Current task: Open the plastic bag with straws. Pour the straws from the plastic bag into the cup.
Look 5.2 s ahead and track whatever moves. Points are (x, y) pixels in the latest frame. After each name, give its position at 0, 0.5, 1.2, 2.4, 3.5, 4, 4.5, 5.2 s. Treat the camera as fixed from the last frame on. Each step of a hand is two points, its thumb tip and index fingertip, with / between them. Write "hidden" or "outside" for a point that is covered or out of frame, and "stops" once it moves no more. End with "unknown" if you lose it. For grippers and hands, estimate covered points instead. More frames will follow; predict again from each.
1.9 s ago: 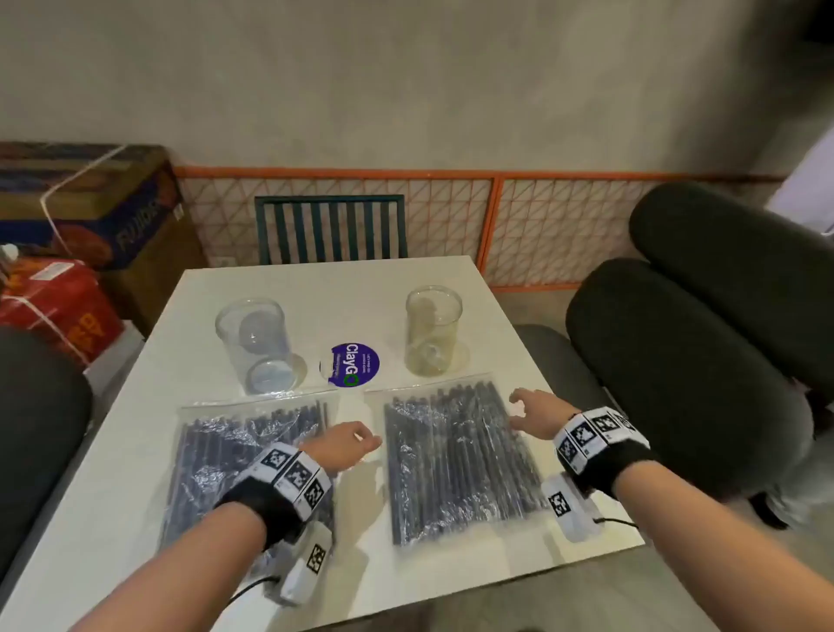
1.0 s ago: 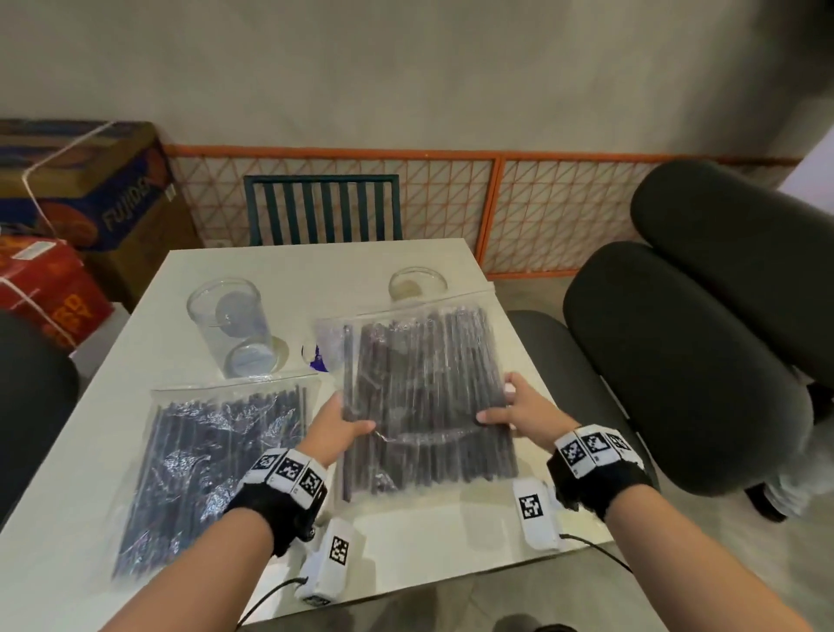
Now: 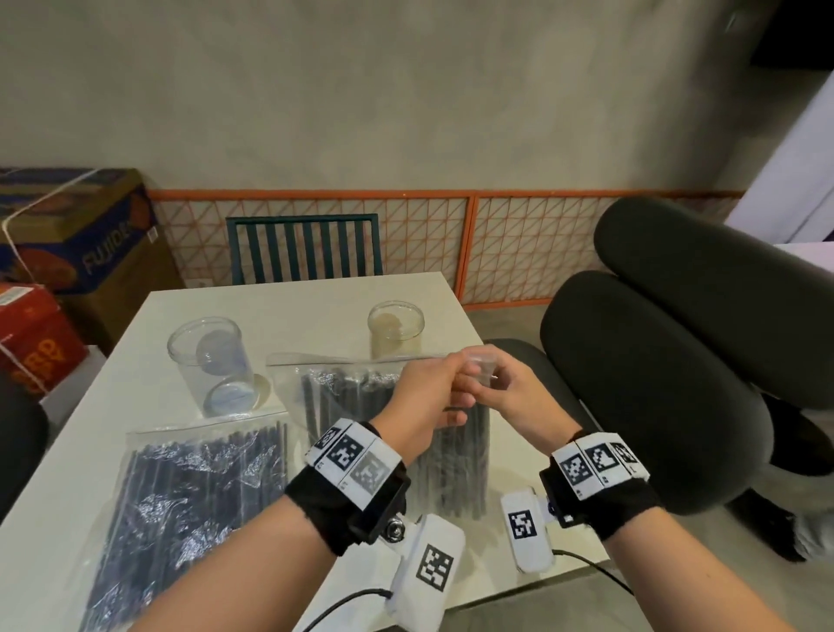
clear zip plastic bag: (391, 430) (389, 425) (387, 417) (417, 407) (396, 419) (401, 414) (403, 413) (419, 412)
bunch of wrapped black straws: (404, 440) (389, 431) (387, 421) (423, 421) (393, 435) (400, 430) (412, 429) (419, 415)
left hand: (471, 357)/(482, 367) (470, 365)/(483, 375) (456, 358)/(473, 379) (403, 343)/(413, 352) (363, 353)/(373, 369) (365, 332)/(358, 363) (333, 386)/(325, 391) (366, 364)/(374, 371)
right hand: (459, 384)/(454, 360) (482, 355)/(478, 363) (464, 348)/(460, 360) (438, 327)/(430, 335) (382, 335)/(380, 339) (395, 329)/(393, 337) (429, 317)/(424, 327) (477, 364)/(471, 374)

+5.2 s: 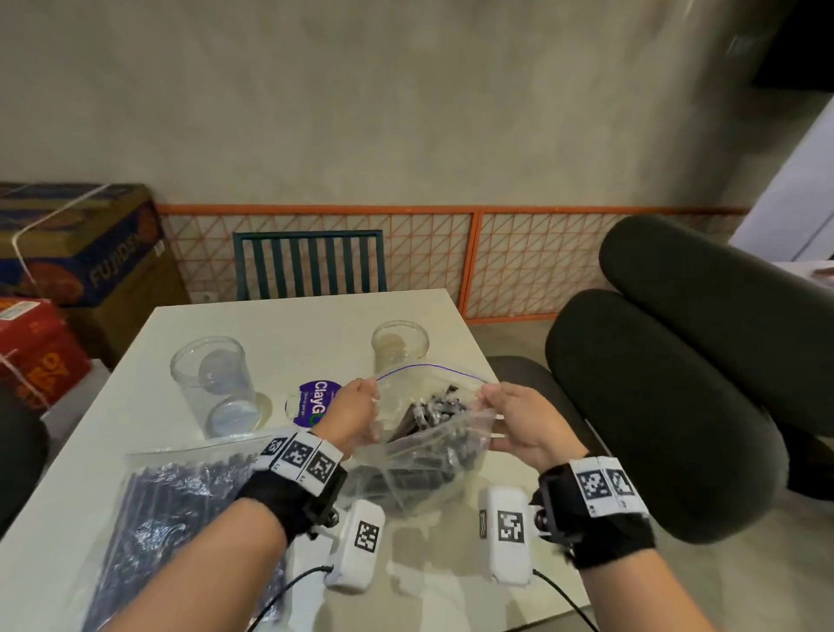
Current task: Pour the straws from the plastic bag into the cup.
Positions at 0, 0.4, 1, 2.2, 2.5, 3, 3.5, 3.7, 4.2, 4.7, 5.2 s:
clear zip plastic bag: (424, 440) (410, 445) (418, 418) (426, 454) (420, 467) (413, 447) (417, 464) (421, 475) (421, 423) (380, 265) (395, 237)
bunch of wrapped black straws: (424, 443) (413, 445) (414, 414) (427, 441) (421, 454) (412, 431) (418, 442) (418, 455) (413, 444) (384, 322) (401, 276)
left hand: (370, 389)/(378, 396) (384, 415)/(384, 468) (385, 486)/(386, 450) (391, 409)/(401, 439) (405, 397)/(406, 415) (367, 414)/(355, 441) (373, 449)/(399, 457) (383, 429)/(410, 459) (361, 382)/(415, 420) (369, 288)/(388, 295) (374, 242)/(391, 241)
right hand: (483, 390)/(477, 401) (465, 390)/(458, 398) (459, 434)/(468, 414) (461, 404)/(465, 372) (456, 398)/(439, 409) (469, 404)/(470, 420) (465, 447)/(459, 445) (440, 425)/(427, 441) (442, 379)/(425, 395) (396, 323)/(416, 266) (399, 275)/(401, 249)

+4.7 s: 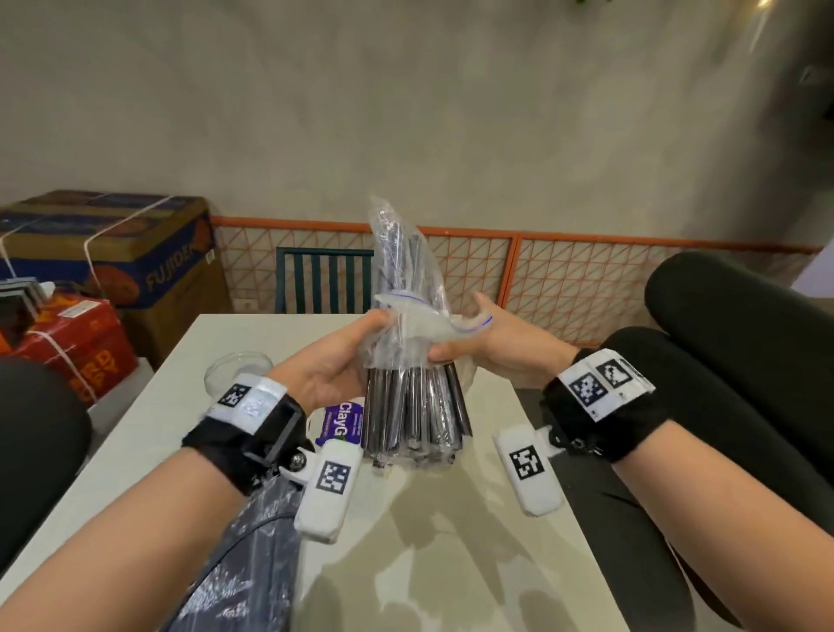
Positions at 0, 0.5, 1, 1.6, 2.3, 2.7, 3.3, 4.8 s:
clear zip plastic bag: (412, 300) (429, 269) (426, 253) (423, 265) (426, 286) (427, 286) (422, 281) (436, 231)
bunch of wrapped black straws: (412, 358) (432, 302) (424, 276) (428, 282) (425, 301) (425, 302) (423, 304) (425, 368)
left hand: (400, 324)/(419, 330) (409, 273)/(426, 272) (424, 258)/(428, 262) (438, 279)/(418, 273) (433, 320)/(414, 289) (431, 320)/(412, 293) (424, 313)/(416, 267) (418, 205)/(428, 217)
right hand: (424, 362)/(449, 300) (431, 308)/(435, 280) (439, 292)/(450, 260) (427, 298)/(446, 257) (435, 319)/(441, 281) (430, 308)/(447, 285) (433, 331)/(453, 277) (471, 258)/(478, 236)

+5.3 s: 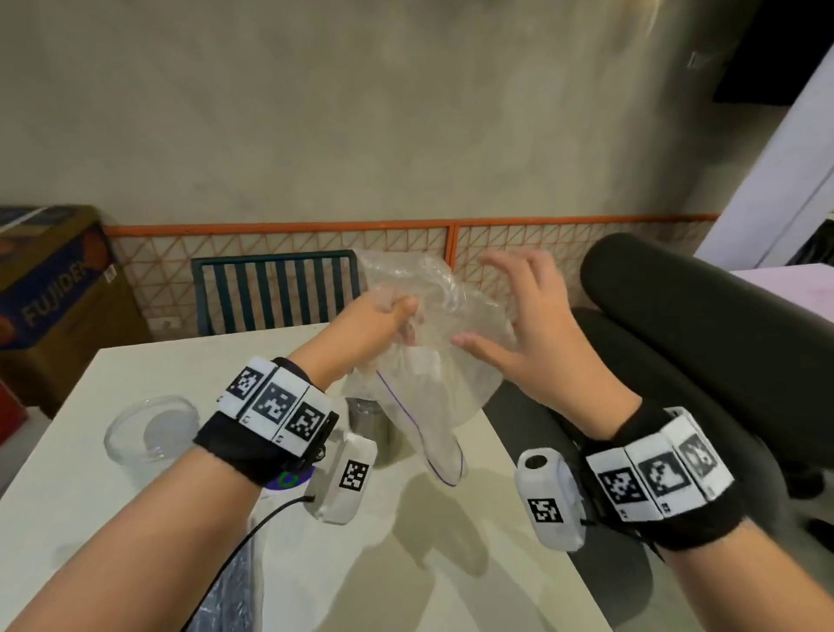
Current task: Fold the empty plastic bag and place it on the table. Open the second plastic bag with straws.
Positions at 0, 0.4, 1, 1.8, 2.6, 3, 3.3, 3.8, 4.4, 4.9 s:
clear zip plastic bag: (427, 358) (496, 517) outside (451, 593) (425, 603) (430, 598) (420, 596) outside stops
clear zip plastic bag: (231, 593) (231, 593) (231, 593) (231, 593) (231, 593) (231, 593) (231, 593) (231, 593) outside outside
bunch of wrapped black straws: (228, 597) (228, 597) (228, 597) (228, 597) (228, 597) (228, 597) (228, 597) (228, 597) outside outside
left hand: (415, 291)/(424, 317) (418, 520)/(424, 495) (396, 415)/(417, 421) (419, 533)/(396, 505) outside/(402, 532) (410, 624)/(408, 531) outside/(393, 541) (283, 551)/(269, 508) outside (62, 496)/(87, 514)
right hand: (451, 337)/(474, 266) (501, 349)/(500, 357) (500, 472)/(548, 364) (519, 518)/(510, 550) outside/(414, 535) outside/(441, 545) outside/(426, 545) (321, 553)/(324, 513) (203, 617)/(211, 616) (191, 575)/(180, 535)

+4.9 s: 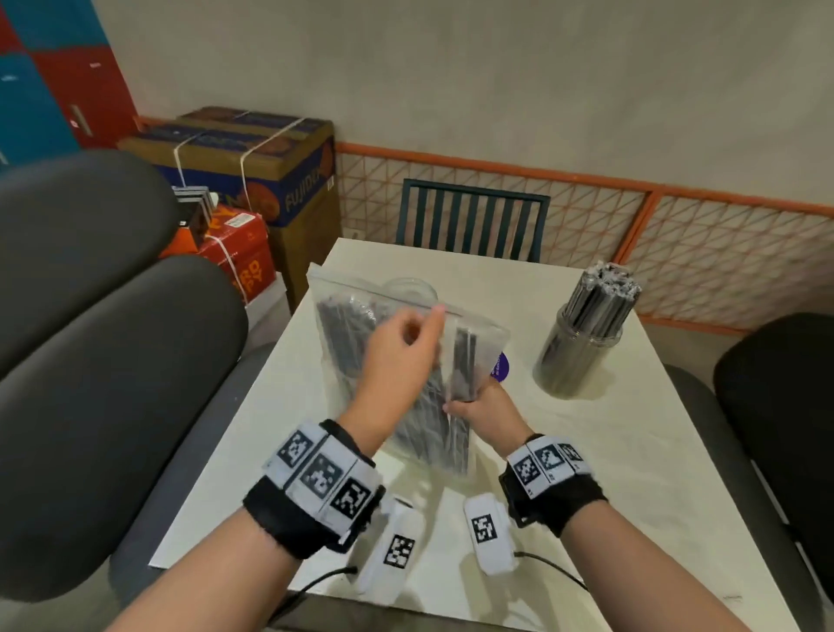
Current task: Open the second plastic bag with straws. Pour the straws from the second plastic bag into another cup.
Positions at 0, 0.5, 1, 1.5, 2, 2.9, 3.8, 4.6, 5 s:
clear zip plastic bag: (401, 375) (403, 389) (433, 387) (435, 395) (437, 396) (423, 399) (422, 407) (433, 413) (454, 351)
bunch of wrapped black straws: (401, 387) (403, 395) (431, 396) (431, 401) (435, 405) (424, 412) (420, 413) (433, 413) (439, 355)
left hand: (440, 306)/(440, 326) (480, 334)/(475, 347) (504, 330)/(509, 349) (515, 356)/(520, 373) (451, 319)/(467, 342) (401, 335)/(415, 343) (356, 345)/(370, 358) (369, 347)/(384, 339) (406, 352)/(424, 358)
right hand: (445, 407)/(443, 376) (449, 416)/(447, 373) (510, 336)/(514, 345) (528, 328)/(526, 343) (487, 324)/(484, 335) (460, 303)/(451, 310) (436, 300)/(430, 308) (445, 325)/(468, 301) (457, 332)/(472, 344)

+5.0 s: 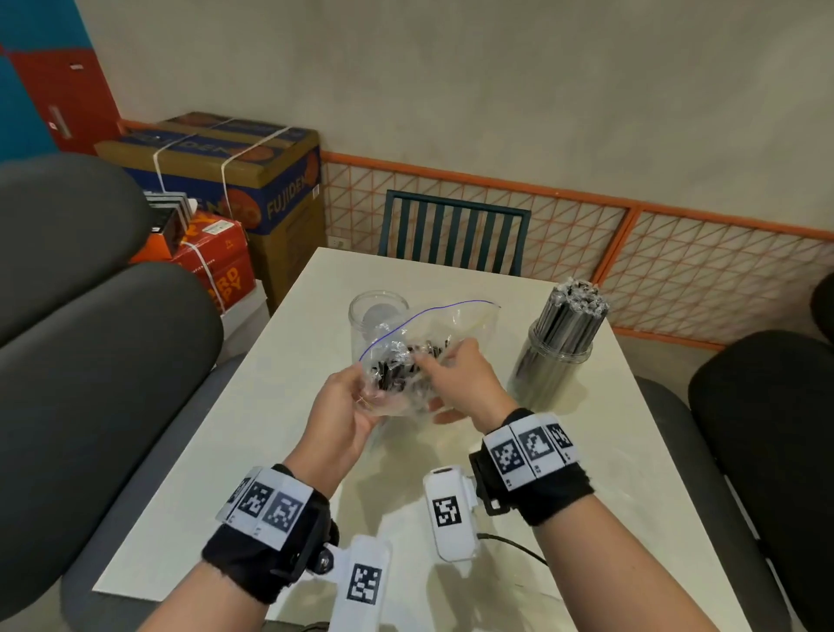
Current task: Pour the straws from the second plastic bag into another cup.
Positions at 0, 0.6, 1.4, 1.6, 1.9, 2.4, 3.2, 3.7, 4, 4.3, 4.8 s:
clear zip plastic bag: (417, 367) (408, 386) (396, 421) (389, 421) (396, 446) (416, 416) (407, 249) (387, 184) (376, 209) (379, 240) (378, 252)
bunch of wrapped black straws: (401, 371) (387, 392) (389, 405) (382, 404) (395, 428) (418, 445) (411, 287) (387, 203) (374, 229) (377, 252) (374, 284)
left hand: (368, 368)/(384, 374) (357, 389)/(361, 395) (345, 389)/(357, 420) (356, 425)/(367, 419) (342, 405)/(383, 412) (387, 420)/(396, 421) (422, 289)/(399, 219) (404, 221)/(375, 164) (394, 229)/(372, 195) (391, 250)/(368, 213) (390, 249)/(391, 221)
right hand: (420, 348)/(436, 360) (441, 377)/(474, 319) (432, 371)/(432, 399) (412, 409)/(419, 424) (447, 418)/(435, 429) (441, 383)/(448, 416) (418, 306)/(401, 261) (390, 218)/(395, 179) (382, 241)/(384, 209) (378, 267)/(377, 239) (378, 292)/(384, 230)

